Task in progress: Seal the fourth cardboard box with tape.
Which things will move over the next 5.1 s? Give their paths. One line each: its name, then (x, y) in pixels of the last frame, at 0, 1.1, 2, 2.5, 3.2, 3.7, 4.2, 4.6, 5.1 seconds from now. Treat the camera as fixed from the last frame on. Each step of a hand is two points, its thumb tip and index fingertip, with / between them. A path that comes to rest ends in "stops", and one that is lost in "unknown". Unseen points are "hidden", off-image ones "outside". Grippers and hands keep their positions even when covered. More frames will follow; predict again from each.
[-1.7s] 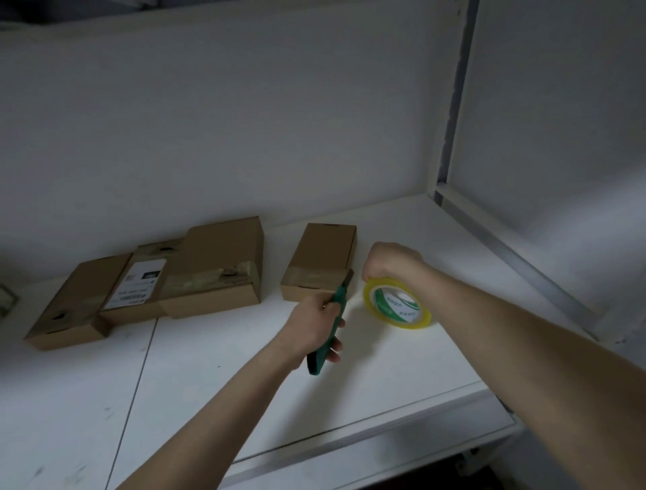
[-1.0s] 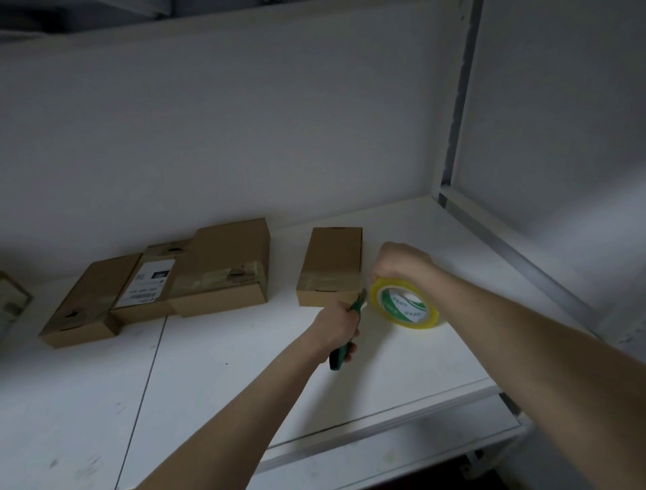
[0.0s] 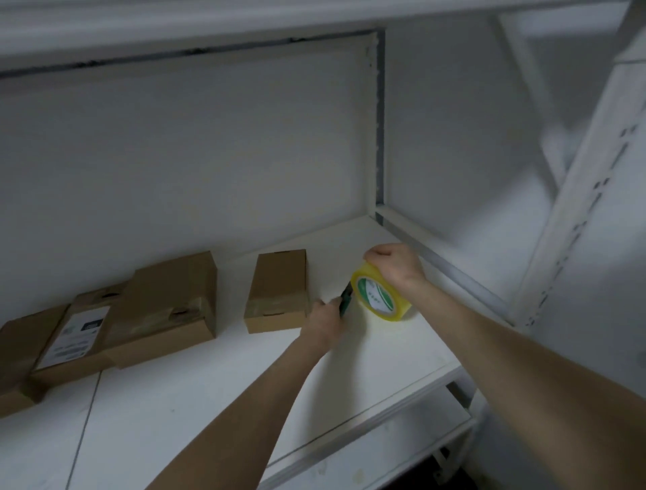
green utility knife: (343, 304) (364, 309) stops
yellow tape roll: (381, 293) (422, 280) (427, 291) stops
small cardboard box with label: (278, 290) (278, 290) (278, 290) (281, 285) (284, 300) (285, 298) (293, 318) stops
left hand: (337, 316)/(340, 303) (402, 257)/(404, 258) (385, 319)/(369, 303) (268, 296)/(259, 292) (253, 321)/(265, 304) (273, 297)/(269, 273) (277, 331)/(265, 308) (243, 332)/(243, 314) (222, 328)/(222, 309)
right hand: (365, 254)/(361, 259) (411, 253)/(412, 245) (400, 300)/(402, 283) (276, 295)/(304, 275) (305, 286)/(313, 289) (287, 292)/(288, 297) (314, 327)/(319, 334) (262, 320)/(274, 284) (248, 322)/(261, 287)

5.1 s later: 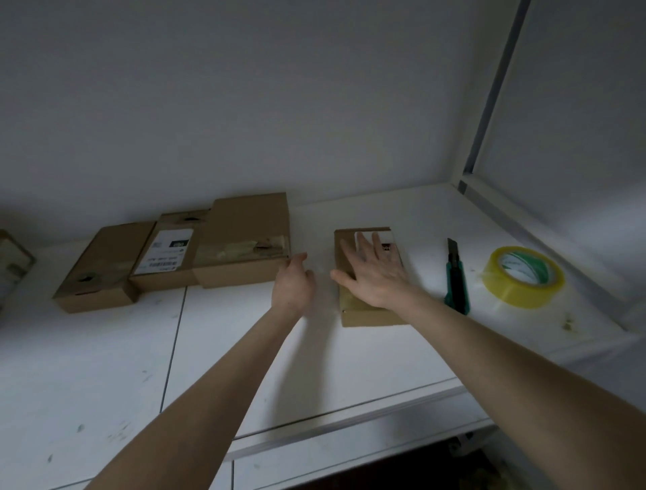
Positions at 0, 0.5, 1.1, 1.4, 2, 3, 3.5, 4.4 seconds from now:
small cardboard box with label: (370, 277) (370, 277) (370, 277) (370, 277) (370, 277) (375, 276) (373, 275) (65, 253)
left hand: (304, 271)/(302, 252) (302, 271)/(301, 252) (315, 265)/(316, 247) (319, 268)/(319, 250) (307, 268)/(309, 248) (325, 269)/(321, 254) (355, 274)/(353, 271) outside
right hand: (333, 269)/(345, 237) (318, 278)/(327, 247) (350, 267)/(359, 238) (352, 273)/(360, 246) (317, 283)/(323, 252) (378, 244)/(396, 222) (382, 280)/(394, 287) (5, 302)/(56, 272)

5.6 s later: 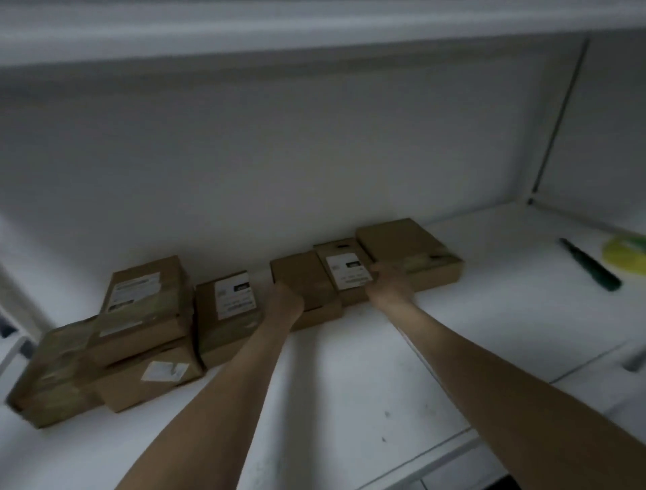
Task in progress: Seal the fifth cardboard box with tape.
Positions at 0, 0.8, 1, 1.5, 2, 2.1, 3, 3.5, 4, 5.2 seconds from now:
large plain cardboard box: (409, 255) (467, 236) (463, 235) (486, 244) (522, 260) (522, 260) (526, 261) (528, 260) (532, 259) (533, 238)
left hand: (294, 298)/(293, 291) (483, 255)/(468, 234) (495, 254)/(480, 229) (514, 256)/(511, 244) (560, 261)/(551, 253) (562, 261)/(553, 253) (552, 259)/(543, 259) (552, 264)/(544, 259) (551, 265)/(546, 259) (586, 265)/(583, 250)
right hand: (372, 281)/(370, 271) (529, 251)/(525, 240) (544, 254)/(539, 243) (586, 267)/(575, 260) (548, 249)/(537, 250) (548, 249)/(536, 251) (549, 258)/(550, 265) (549, 260)/(559, 270) (552, 256)/(561, 259) outside/(639, 254)

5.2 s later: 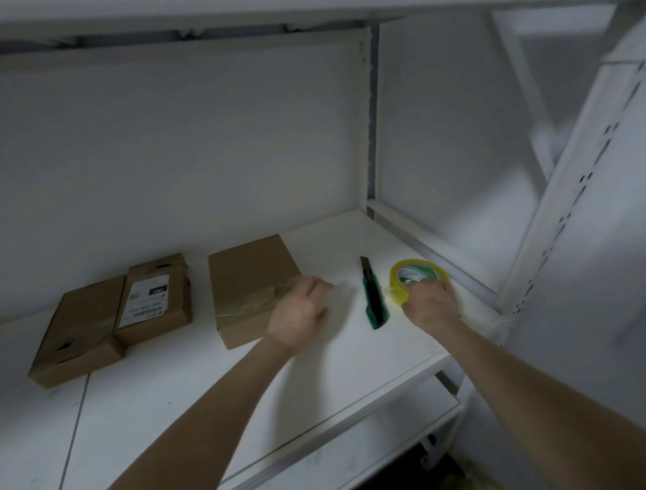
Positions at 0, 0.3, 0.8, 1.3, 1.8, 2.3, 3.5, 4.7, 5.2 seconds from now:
green utility knife: (372, 294) (372, 294) (372, 294) (372, 294) (372, 294) (372, 294) (364, 275) (344, 293) (349, 282)
yellow tape roll: (419, 283) (419, 279) (395, 275) (375, 289) (345, 303) (341, 302) (363, 302) stops
left hand: (323, 311)/(330, 289) (383, 324)/(392, 315) (365, 260)/(366, 261) (310, 282)/(314, 288) (283, 306)/(282, 312) (266, 296)/(268, 300) (271, 303)/(269, 313) (268, 315)/(267, 324) (265, 320)/(267, 328)
right hand: (408, 299)/(410, 284) (411, 288)/(411, 280) (384, 271)/(393, 278) (342, 295)/(369, 288) (317, 307)/(333, 292) (327, 311)/(348, 309) (381, 264)/(380, 262) (347, 304)/(351, 284) (339, 283)/(350, 292)

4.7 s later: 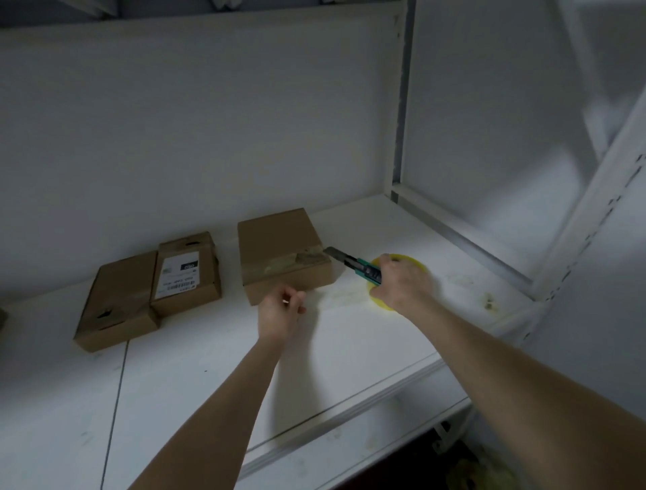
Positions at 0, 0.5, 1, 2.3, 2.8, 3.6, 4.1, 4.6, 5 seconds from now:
green utility knife: (371, 274) (377, 266) (386, 288) (401, 360) (386, 355) (383, 349) (386, 334) (408, 304) (424, 286)
strip of clear tape: hidden hidden hidden hidden hidden hidden (327, 303) (317, 269) (328, 260)
left hand: (297, 293)/(297, 301) (294, 298)/(297, 305) (297, 295)/(298, 304) (295, 299)/(299, 306) (306, 299)/(307, 308) (301, 292)/(301, 303) (297, 290)/(296, 300) (307, 267)/(310, 276) (321, 249)/(323, 255)
right hand: (376, 284)/(380, 265) (370, 263)/(380, 272) (371, 286)/(389, 276) (387, 320)/(393, 310) (375, 314)/(378, 304) (370, 309)/(376, 305) (374, 299)/(366, 282) (396, 278)/(391, 269) (404, 271)/(402, 264)

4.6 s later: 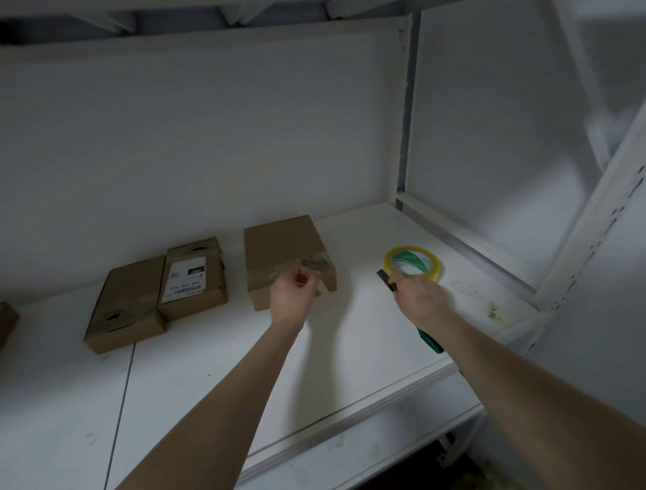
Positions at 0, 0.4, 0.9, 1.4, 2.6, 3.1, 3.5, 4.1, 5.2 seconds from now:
green utility knife: (410, 310) (428, 290) (429, 283) (423, 275) (423, 275) (423, 275) hidden hidden hidden
strip of clear tape: (321, 275) (332, 266) (343, 259) (348, 253) (309, 241) (306, 238) (301, 245) (301, 251) (292, 263)
left hand: (312, 273)/(314, 282) (326, 255)/(327, 261) (341, 239)/(340, 244) (345, 209)/(341, 215) (287, 212)/(282, 216) (273, 235)/(277, 237) (272, 244)/(276, 249) (271, 251)/(277, 256) (257, 268)/(261, 266)
right hand: (399, 285)/(395, 276) (408, 278)/(406, 271) (406, 280)/(413, 265) (385, 251)/(385, 258) (315, 251)/(309, 255) (328, 235)/(338, 241) (324, 232)/(334, 241) (325, 236)/(328, 245) (312, 249)/(319, 254)

